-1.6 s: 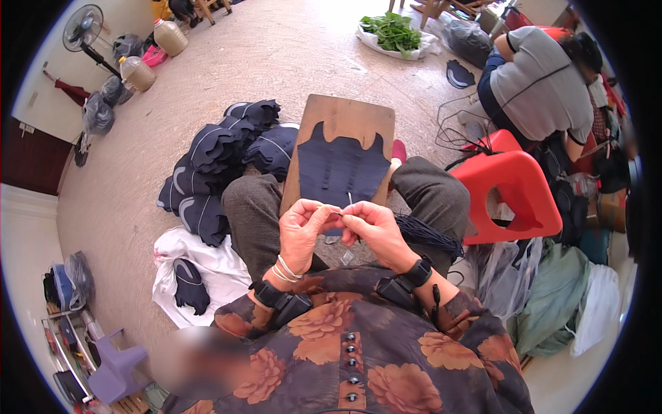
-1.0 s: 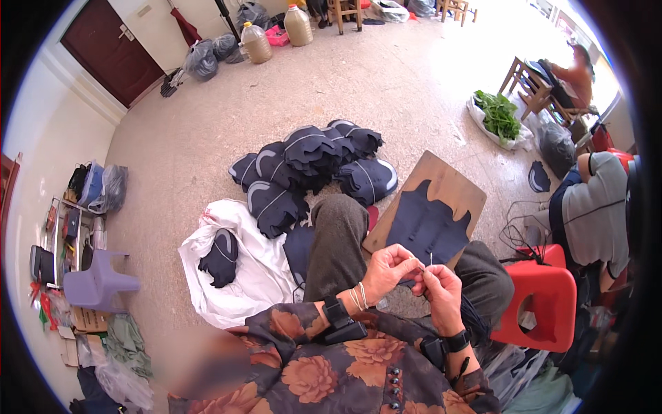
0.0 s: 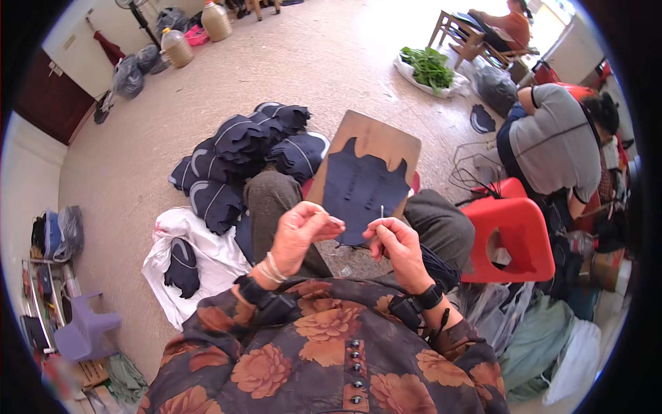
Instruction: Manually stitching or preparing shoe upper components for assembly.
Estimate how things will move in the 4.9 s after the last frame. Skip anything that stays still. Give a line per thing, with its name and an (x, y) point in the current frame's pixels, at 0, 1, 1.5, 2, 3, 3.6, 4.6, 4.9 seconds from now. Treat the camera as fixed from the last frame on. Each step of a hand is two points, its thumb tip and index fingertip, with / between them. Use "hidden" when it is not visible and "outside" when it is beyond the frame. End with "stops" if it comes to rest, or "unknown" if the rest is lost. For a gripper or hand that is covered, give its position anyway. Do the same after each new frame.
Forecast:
dark cord with metal needle tips: (354, 246) (383, 187) (377, 192) (376, 192) (354, 199) (343, 205) (357, 204) (364, 211)
left hand: (322, 211)/(326, 215) (376, 175)/(377, 179) (373, 177)/(374, 182) (372, 179)/(376, 186) (353, 144)/(367, 145) (352, 160)/(358, 160) (324, 132)/(328, 135) (315, 151)/(319, 151)
right hand: (381, 226)/(370, 227) (390, 191)/(385, 191) (382, 195)/(376, 197) (380, 193)/(375, 197) (355, 169)/(347, 167) (358, 178)/(350, 180) (396, 177)/(390, 184) (440, 192)/(437, 194)

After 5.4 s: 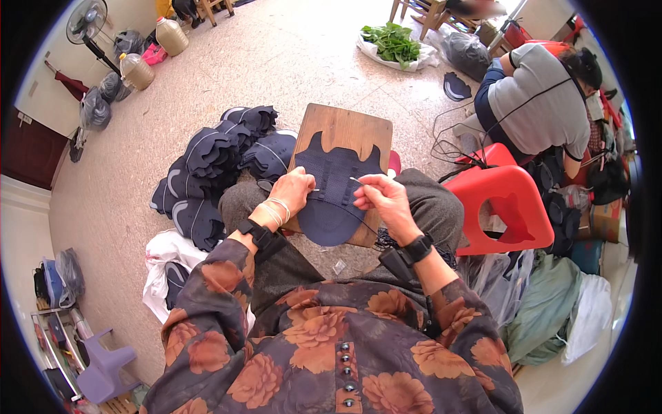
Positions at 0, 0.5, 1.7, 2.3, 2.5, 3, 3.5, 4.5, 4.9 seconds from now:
dark cord with metal needle tips: (346, 209) (332, 208) (326, 243) (326, 244) (340, 248) (333, 247) (337, 249) (344, 197) (346, 198)
left hand: (308, 186)/(309, 187) (311, 192)/(312, 191) (313, 191)/(314, 189) (316, 191)/(316, 188) (315, 192)/(315, 188) (339, 203)/(340, 196) (341, 199)/(341, 193) (339, 193)/(339, 189) (338, 194)/(339, 190)
right hand: (366, 184)/(361, 183) (352, 187)/(352, 185) (340, 201)/(341, 199) (345, 189)/(344, 190) (364, 193)/(363, 193) (363, 203)/(364, 203) (361, 203)/(361, 200) (356, 195)/(358, 196) (355, 200)/(358, 198)

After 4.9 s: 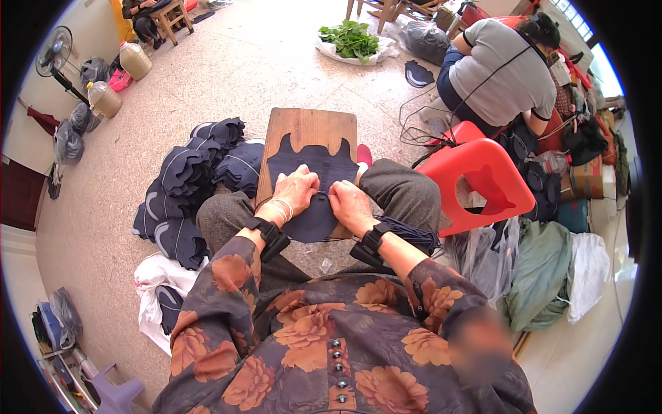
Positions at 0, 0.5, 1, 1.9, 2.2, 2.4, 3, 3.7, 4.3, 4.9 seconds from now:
left hand: (313, 192)/(314, 187) (310, 188)/(312, 187) (309, 188)/(311, 188) (315, 193)/(314, 191) (312, 193)/(315, 188) (312, 194)/(313, 188) (302, 187)/(302, 182) (290, 188)/(289, 184) (284, 180)/(282, 176) (285, 176)/(283, 174)
right hand: (330, 195)/(333, 193) (328, 193)/(330, 190) (330, 194)/(332, 194) (330, 191)/(330, 189) (336, 189)/(332, 188) (334, 191)/(331, 188) (332, 191)/(329, 190) (349, 223)/(348, 218) (348, 202)/(339, 193) (341, 176)/(336, 180)

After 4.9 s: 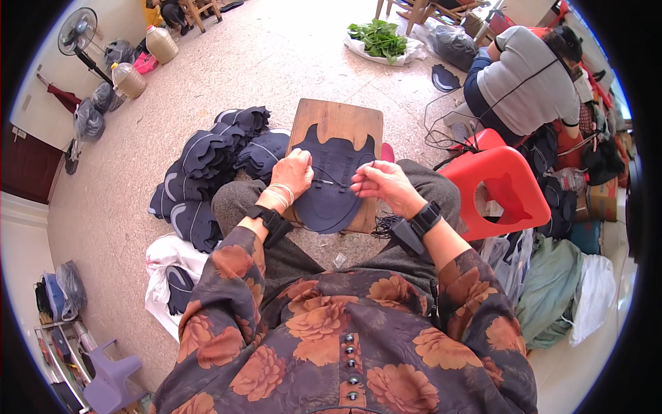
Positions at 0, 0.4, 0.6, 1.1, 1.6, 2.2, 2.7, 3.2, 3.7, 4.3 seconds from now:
left hand: (308, 166)/(306, 164) (324, 161)/(325, 158) (327, 165)/(328, 160) (327, 163)/(328, 161) (315, 177)/(314, 172) (314, 181)/(313, 180) (314, 184)/(311, 184) (317, 180)/(316, 178) (322, 184)/(318, 183) (321, 179)/(322, 182)
right hand: (364, 170)/(359, 174) (352, 167)/(349, 158) (337, 167)/(332, 166) (337, 168)/(334, 172) (350, 166)/(350, 162) (335, 187)/(336, 182) (335, 184)/(339, 180) stops

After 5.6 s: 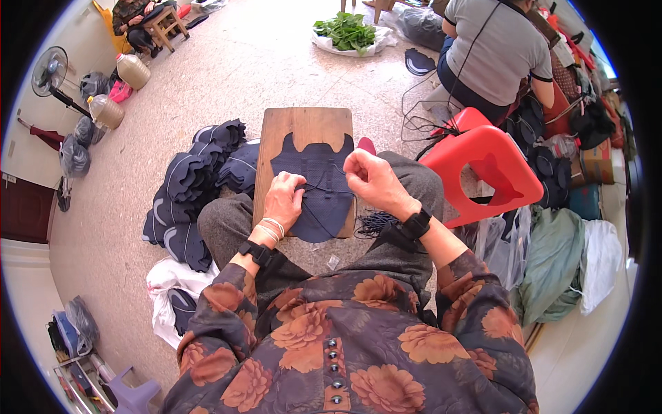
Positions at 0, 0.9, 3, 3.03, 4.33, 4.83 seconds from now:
dark cord with metal needle tips: (323, 190) (320, 192) (314, 196) (314, 196) (304, 191) (305, 192)
left hand: (302, 186)/(303, 180) (301, 187)/(301, 190) (302, 194)/(301, 195) (301, 191)/(300, 192) (329, 238)/(330, 235) (309, 225)/(307, 222)
right hand: (349, 178)/(349, 176) (352, 210)/(352, 202) (325, 181)/(325, 180) (326, 183)/(325, 181) (325, 178)/(323, 178) (321, 182)/(321, 182)

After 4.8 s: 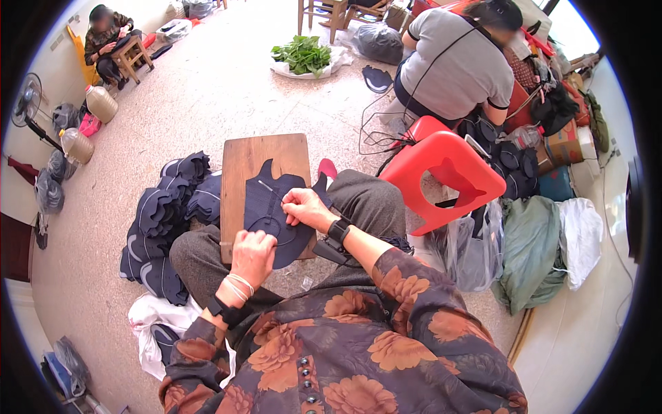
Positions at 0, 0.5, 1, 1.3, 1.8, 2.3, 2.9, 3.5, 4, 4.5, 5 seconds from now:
navy fabric shoe upper: (281, 214) (281, 214) (283, 214) (288, 215) (285, 214) (287, 219) (286, 223) (284, 228) (284, 228) (284, 224) (288, 220)
dark cord with metal needle tips: (269, 217) (281, 207) (291, 211) (297, 202) (288, 200) (294, 202) (296, 212) (286, 202) (285, 197) (285, 205) (284, 214)
left hand: (275, 249)/(274, 246) (285, 244)/(286, 229) (286, 246)/(286, 221) (286, 244)/(285, 222) (274, 236)/(277, 216) (277, 233)/(284, 226) (278, 223)/(279, 222) (281, 195)/(287, 201) (283, 194)/(283, 199) (267, 206)/(266, 203) (284, 255)/(264, 218)
right hand: (284, 207)/(284, 206) (287, 204)/(287, 205) (290, 190)/(290, 189) (306, 160)/(306, 160) (313, 162)/(311, 162) (310, 176)/(307, 175) (317, 183)/(314, 183) (300, 186)/(294, 188) (289, 177)/(279, 178) (293, 176)/(286, 181) (294, 184)/(291, 191)

